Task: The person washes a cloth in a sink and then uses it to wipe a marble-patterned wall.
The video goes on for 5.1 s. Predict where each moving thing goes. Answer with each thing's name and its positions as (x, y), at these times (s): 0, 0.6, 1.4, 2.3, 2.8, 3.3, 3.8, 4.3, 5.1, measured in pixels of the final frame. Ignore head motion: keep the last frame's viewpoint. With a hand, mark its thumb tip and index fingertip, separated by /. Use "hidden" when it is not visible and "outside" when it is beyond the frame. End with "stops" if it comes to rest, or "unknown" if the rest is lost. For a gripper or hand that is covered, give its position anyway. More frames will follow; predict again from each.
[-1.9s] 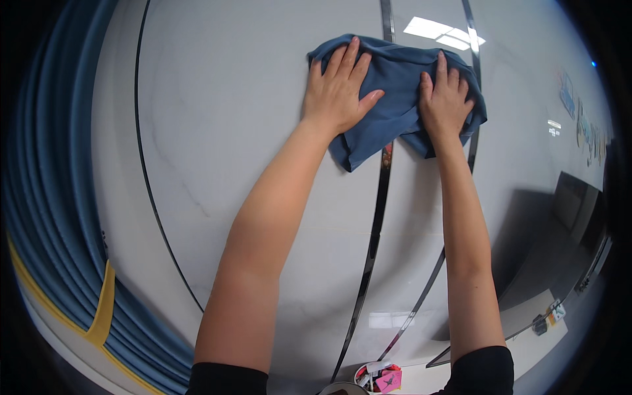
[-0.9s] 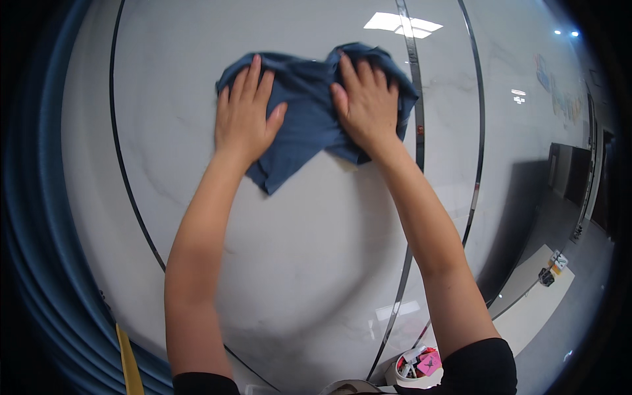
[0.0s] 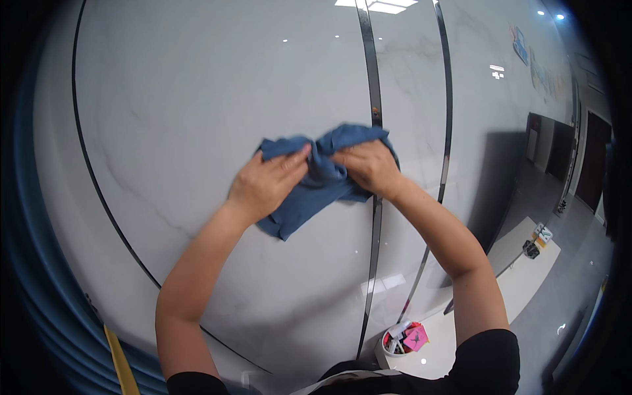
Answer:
blue cloth: (321, 173) (335, 120) (305, 71) (329, 66) (156, 82) (110, 87) (108, 135) (194, 86) (333, 34)
left hand: (292, 173)/(300, 160) (305, 90)/(311, 87) (199, 104)/(193, 83) (148, 129)/(144, 111) (98, 163)/(90, 147) (102, 164)/(93, 151) (99, 168)/(89, 157) (103, 136)/(93, 118) (89, 155)/(85, 140)
right hand: (347, 161)/(332, 154) (357, 113)/(373, 79) (285, 88)/(269, 53) (311, 57)/(320, 21) (140, 87)/(135, 55) (93, 90)/(86, 68) (102, 150)/(86, 137) (186, 98)/(169, 64) (316, 15)/outside

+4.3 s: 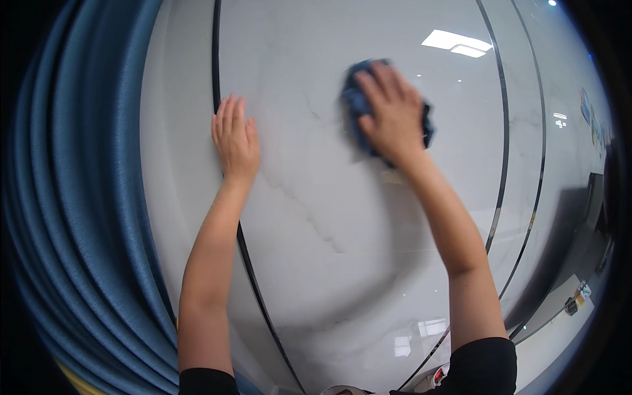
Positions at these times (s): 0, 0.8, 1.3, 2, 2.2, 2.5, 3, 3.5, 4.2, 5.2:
blue cloth: (383, 107) (480, 94) (241, 103) (284, 275) (272, 187) (316, 78) (292, 226) (422, 191) (278, 142) (453, 93)
left hand: (252, 121)/(242, 98) (222, 135)/(219, 117) (199, 153)/(211, 140) (201, 155)/(215, 149) (211, 161)/(222, 153) (235, 174)/(232, 160) (226, 178)/(223, 161) (236, 186)/(234, 169) (228, 178)/(227, 162) (233, 147)/(225, 130)
right hand: (367, 114)/(364, 77) (469, 74)/(477, 54) (231, 113)/(217, 92) (282, 277)/(261, 276) (275, 205)/(251, 183) (285, 60)/(274, 40) (293, 250)/(272, 236) (421, 202)/(428, 175) (270, 158)/(265, 124) (439, 76)/(456, 59)

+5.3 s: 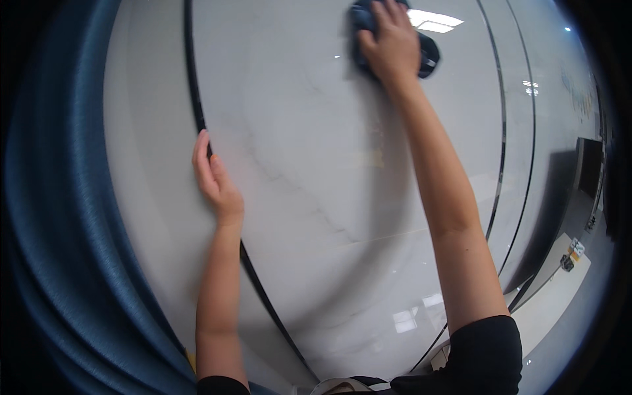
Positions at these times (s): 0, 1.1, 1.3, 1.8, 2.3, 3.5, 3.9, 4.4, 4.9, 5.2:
blue cloth: (390, 39) (307, 264) (401, 234) (399, 232) (292, 312) (489, 240) (466, 240) (480, 179) (536, 211) (511, 167)
left hand: (214, 156)/(206, 135) (210, 238)/(215, 222) (227, 247)/(223, 226) (226, 249)/(225, 233) (224, 257)/(231, 246) (356, 253)/(359, 235) (362, 247)/(364, 230) (413, 232)/(413, 214) (434, 218)/(436, 201) (441, 176)/(440, 158)
right hand: (369, 30)/(373, 2) (303, 284)/(289, 263) (392, 243)/(397, 221) (388, 234)/(403, 213) (287, 318)/(270, 318) (484, 237)/(501, 226) (455, 247)/(468, 231) (469, 193)/(482, 167) (535, 203)/(546, 202) (497, 176)/(509, 157)

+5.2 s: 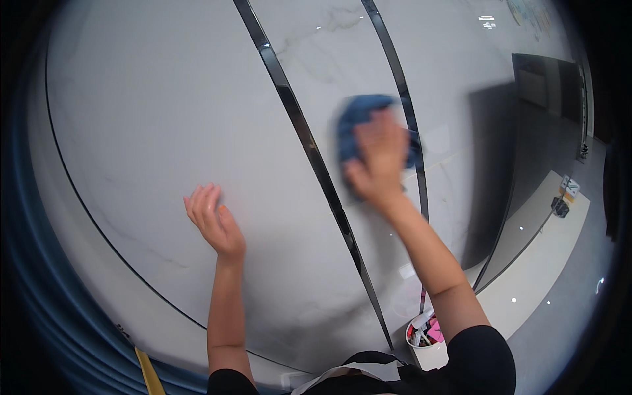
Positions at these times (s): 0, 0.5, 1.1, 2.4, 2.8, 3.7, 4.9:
blue cloth: (375, 143) (407, 37) (318, 34) (369, 300) (361, 267) (320, 222) (289, 228)
left hand: (221, 207)/(217, 188) (216, 191)/(212, 174) (213, 199)/(214, 186) (245, 316)/(245, 310) (268, 318)/(271, 311) (259, 297)/(260, 291) (198, 303)/(193, 295)
right hand: (356, 162)/(362, 132) (390, 41)/(396, 16) (300, 43)/(302, 19) (367, 312)/(361, 303) (353, 287)/(350, 270) (318, 235)/(302, 217) (275, 233)/(281, 207)

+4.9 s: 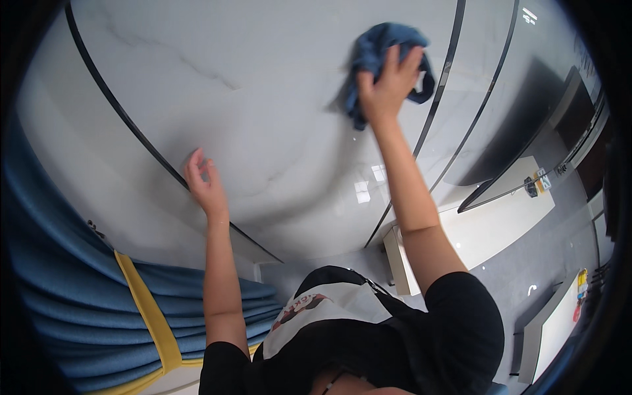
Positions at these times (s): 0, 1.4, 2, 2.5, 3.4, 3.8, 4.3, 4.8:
blue cloth: (388, 67) (181, 112) (238, 223) (285, 212) (393, 161) (268, 147) (254, 216) (252, 187)
left hand: (207, 161)/(201, 150) (168, 190)/(169, 180) (179, 217)/(179, 209) (224, 213)/(217, 208) (223, 209)/(215, 201) (218, 212)/(210, 201) (215, 230)/(206, 217) (220, 213)/(211, 203)
right hand: (363, 69)/(390, 44) (181, 139)/(158, 119) (238, 226)/(222, 223) (286, 219)/(275, 215) (390, 155)/(404, 150) (248, 147)/(242, 143) (258, 221)/(247, 223) (252, 195)/(243, 192)

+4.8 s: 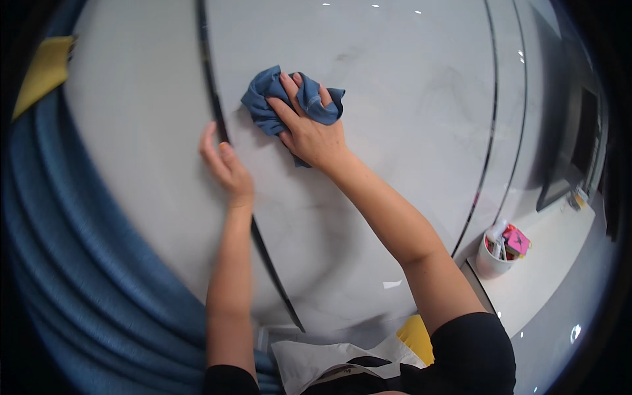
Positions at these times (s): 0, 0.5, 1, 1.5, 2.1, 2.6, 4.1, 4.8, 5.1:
blue cloth: (289, 103) (444, 117) (482, 148) (346, 148) (421, 129) (480, 117) (347, 54) (291, 269) (310, 238)
left hand: (221, 144)/(212, 126) (244, 155)/(237, 134) (256, 174)/(245, 156) (254, 174)/(242, 156) (255, 180)/(243, 161) (249, 121)/(233, 102) (228, 124)/(230, 111) (209, 214)/(215, 204) (211, 216)/(223, 206)
right hand: (283, 130)/(272, 102) (434, 120)/(443, 100) (476, 142)/(489, 128) (336, 164)/(323, 148) (415, 135)/(415, 115) (474, 103)/(492, 96) (325, 65)/(316, 37) (293, 277)/(276, 273) (315, 249)/(297, 246)

